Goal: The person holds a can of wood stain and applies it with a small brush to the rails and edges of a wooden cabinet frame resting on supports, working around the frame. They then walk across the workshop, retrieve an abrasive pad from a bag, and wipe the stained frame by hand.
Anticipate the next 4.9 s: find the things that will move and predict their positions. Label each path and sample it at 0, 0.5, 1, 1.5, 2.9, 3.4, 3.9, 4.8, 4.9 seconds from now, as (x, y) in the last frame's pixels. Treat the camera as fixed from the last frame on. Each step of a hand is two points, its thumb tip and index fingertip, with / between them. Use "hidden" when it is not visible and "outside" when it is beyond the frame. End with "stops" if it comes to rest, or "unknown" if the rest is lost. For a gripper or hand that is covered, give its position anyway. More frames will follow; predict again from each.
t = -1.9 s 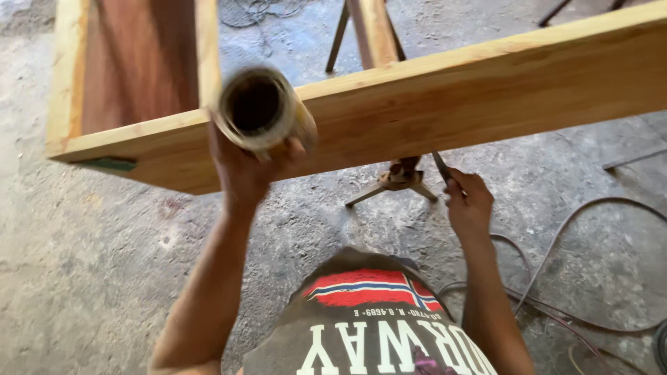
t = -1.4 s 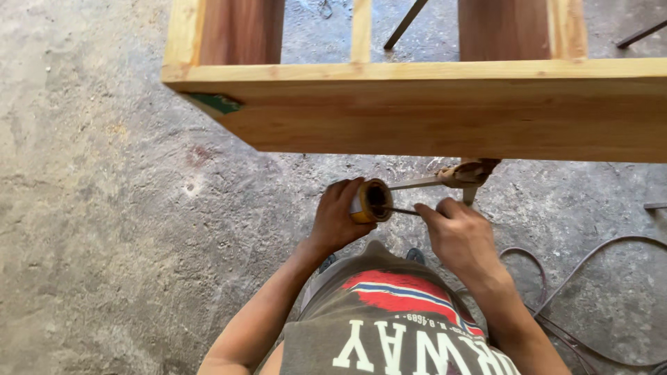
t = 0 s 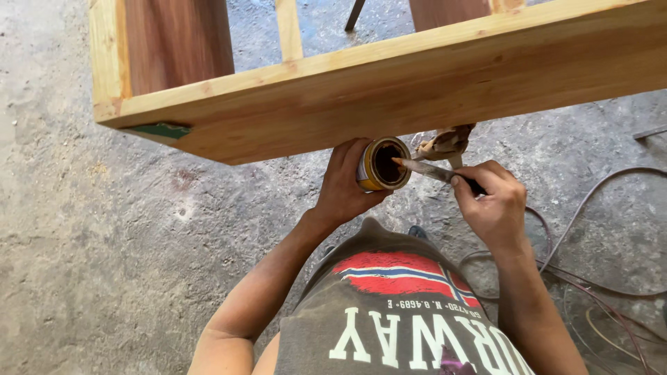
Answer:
yellow and brown open tin can: (384, 165) (368, 52) outside outside outside outside outside (367, 70) (334, 142)
small dark-handled applicator tool: (436, 173) (506, 139) (510, 94) (506, 72) (491, 82) (476, 93) (516, 94) (480, 168) (499, 178)
left hand: (388, 190)/(372, 143) (380, 98)/(337, 17) outside outside (387, 0)/outside (389, 1)/outside (392, 2)/outside (377, 112)/(315, 39) (348, 173)/(298, 117)
right hand: (456, 178)/(457, 172) (505, 148)/(513, 136) (506, 105)/(513, 89) (497, 69)/(518, 47) (481, 83)/(502, 59) (479, 87)/(491, 60) (506, 91)/(522, 65) (481, 180)/(484, 165) (504, 189)/(501, 175)

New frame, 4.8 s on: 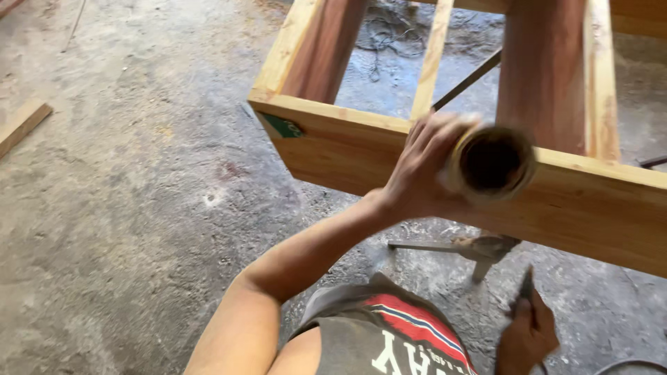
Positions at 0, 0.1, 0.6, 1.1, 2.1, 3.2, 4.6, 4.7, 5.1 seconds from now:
yellow and brown open tin can: (490, 164) (428, 206) (313, 217) (290, 254) (304, 174) (343, 69) stops
small dark-handled applicator tool: (525, 289) (538, 308) (491, 255) (427, 271) (448, 244) (508, 197) (423, 196) (441, 206) (492, 202)
left hand: (477, 199)/(464, 124) (423, 237)/(412, 173) (330, 239)/(297, 204) (305, 276)/(279, 237) (327, 208)/(288, 152) (359, 94)/(331, 52) (360, 101)/(334, 54) stops
right hand: (523, 301)/(530, 288) (539, 321)/(540, 305) (492, 268)/(491, 255) (433, 281)/(430, 265) (452, 252)/(452, 239) (490, 197)/(509, 190) (421, 198)/(426, 180) (436, 209)/(442, 192) (487, 209)/(491, 201)

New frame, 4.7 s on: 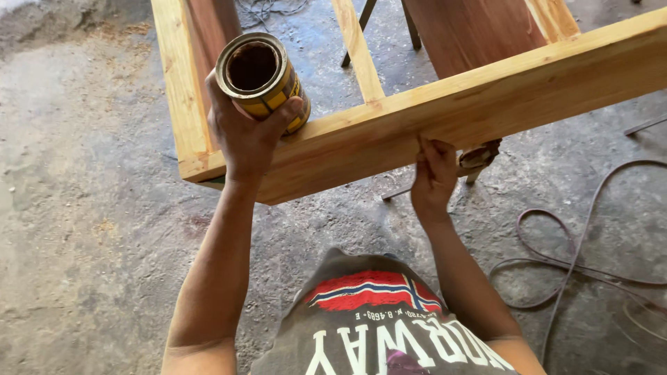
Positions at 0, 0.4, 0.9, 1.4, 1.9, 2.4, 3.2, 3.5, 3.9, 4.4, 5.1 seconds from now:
yellow and brown open tin can: (262, 80) (258, 80) (260, 82) (260, 83) (255, 83) (227, 101) (147, 289) (93, 297) (75, 271) (44, 174) (31, 67)
small dark-handled applicator tool: (423, 151) (467, 122) (441, 102) (446, 145) (456, 129) (404, 181) (234, 245) (183, 250) (142, 218) (127, 135) (124, 63)
left hand: (298, 99)/(239, 64) (298, 98)/(236, 63) (301, 102)/(238, 63) (301, 103)/(237, 67) (294, 104)/(234, 73) (275, 127)/(203, 84) (176, 303)/(130, 272) (123, 308)/(81, 285) (101, 283)/(63, 261) (64, 188)/(34, 164) (38, 81)/(30, 58)
right hand: (420, 156)/(418, 138) (467, 131)/(466, 121) (466, 117)/(449, 101) (450, 150)/(445, 136) (455, 133)/(455, 115) (409, 183)/(405, 171) (249, 249)/(234, 239) (197, 253)/(182, 244) (160, 221)/(143, 215) (138, 138)/(130, 134) (125, 69)/(127, 59)

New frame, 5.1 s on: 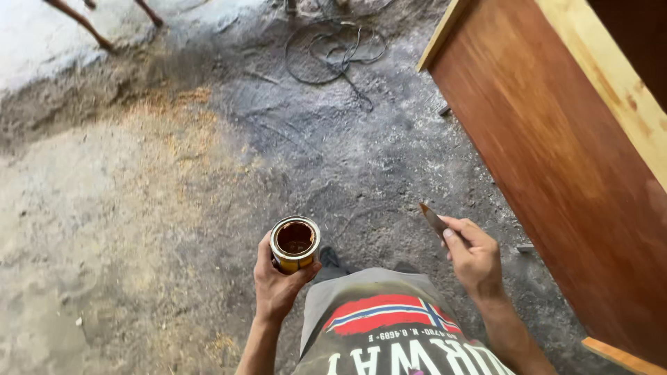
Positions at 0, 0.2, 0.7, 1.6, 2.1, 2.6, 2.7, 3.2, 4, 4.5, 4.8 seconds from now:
yellow and brown open tin can: (295, 243) (285, 203) (303, 130) (367, 51) (356, 43) (355, 44) (353, 44) (346, 51) (443, 74) (626, 103) outside
small dark-handled applicator tool: (436, 223) (421, 212) (413, 143) outside outside outside outside (452, 37) (533, 187) (577, 359) outside
left hand: (317, 262)/(284, 228) (304, 226)/(278, 187) (319, 154)/(301, 116) (360, 76)/(375, 39) (351, 64)/(363, 34) (349, 63)/(361, 35) (348, 64)/(360, 35) (341, 68)/(353, 43) (431, 105)/(453, 59) (588, 152)/(643, 76) outside
right hand: (447, 232)/(438, 218) (431, 223)/(424, 209) (419, 155)/(416, 140) outside (537, 5)/outside outside outside (449, 59)/(452, 40) (523, 203)/(534, 193) (569, 362)/(571, 361) outside

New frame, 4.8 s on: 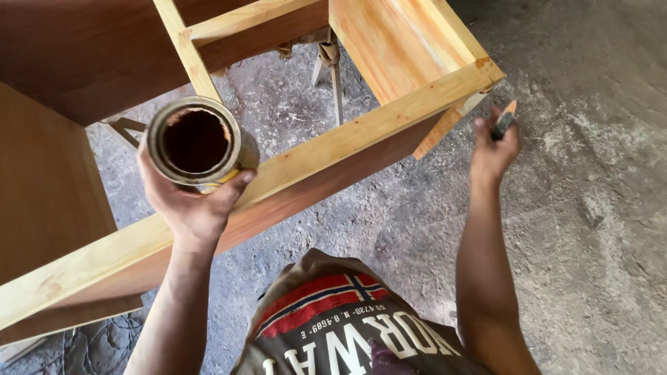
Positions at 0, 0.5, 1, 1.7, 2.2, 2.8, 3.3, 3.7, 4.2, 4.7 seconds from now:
yellow and brown open tin can: (200, 146) (187, 149) (198, 152) (208, 152) (211, 148) (214, 149) (230, 142) (231, 139) (226, 135) (225, 137)
small dark-handled applicator tool: (503, 122) (509, 111) (500, 93) (495, 78) (514, 88) (493, 79) (366, 63) (330, 74) stops
left hand: (247, 177)/(166, 135) (240, 170)/(157, 141) (250, 176)/(165, 139) (257, 174)/(175, 139) (258, 170)/(174, 135) (259, 170)/(176, 134) (265, 167)/(184, 119) (265, 165)/(180, 121) (262, 167)/(178, 114) (262, 164)/(177, 116)
right hand: (477, 120)/(492, 110) (497, 114)/(510, 114) (511, 101)/(511, 89) (511, 98)/(502, 87) (513, 101)/(503, 88) (506, 94)/(499, 81) (377, 75)/(368, 61) (340, 80)/(330, 70) stops

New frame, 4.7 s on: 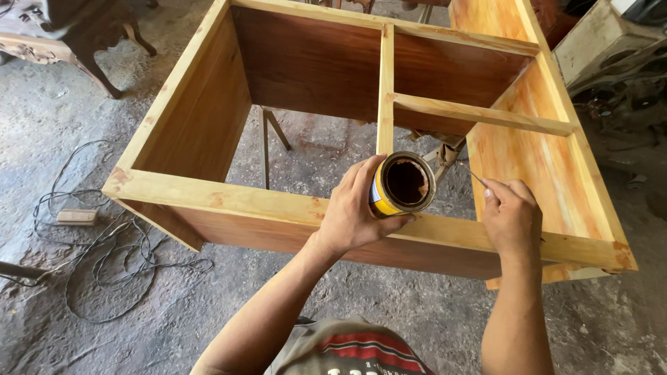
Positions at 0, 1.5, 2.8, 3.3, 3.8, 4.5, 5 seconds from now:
yellow and brown open tin can: (401, 184) (395, 188) (477, 248) (489, 256) (574, 274) (665, 166) (659, 140)
small dark-handled applicator tool: (483, 182) (484, 188) outside outside (619, 181) (599, 139) (596, 128)
left hand: (410, 218)/(384, 154) (404, 222)/(376, 156) (488, 263)/(469, 255) (514, 285)/(493, 281) (607, 291)/(611, 307) (661, 177)/(657, 157) (658, 153)/(655, 131)
right hand: (488, 191)/(485, 179) (488, 188)/(485, 177) outside outside (628, 182)/(624, 176) (603, 140)/(599, 136) (603, 129)/(599, 125)

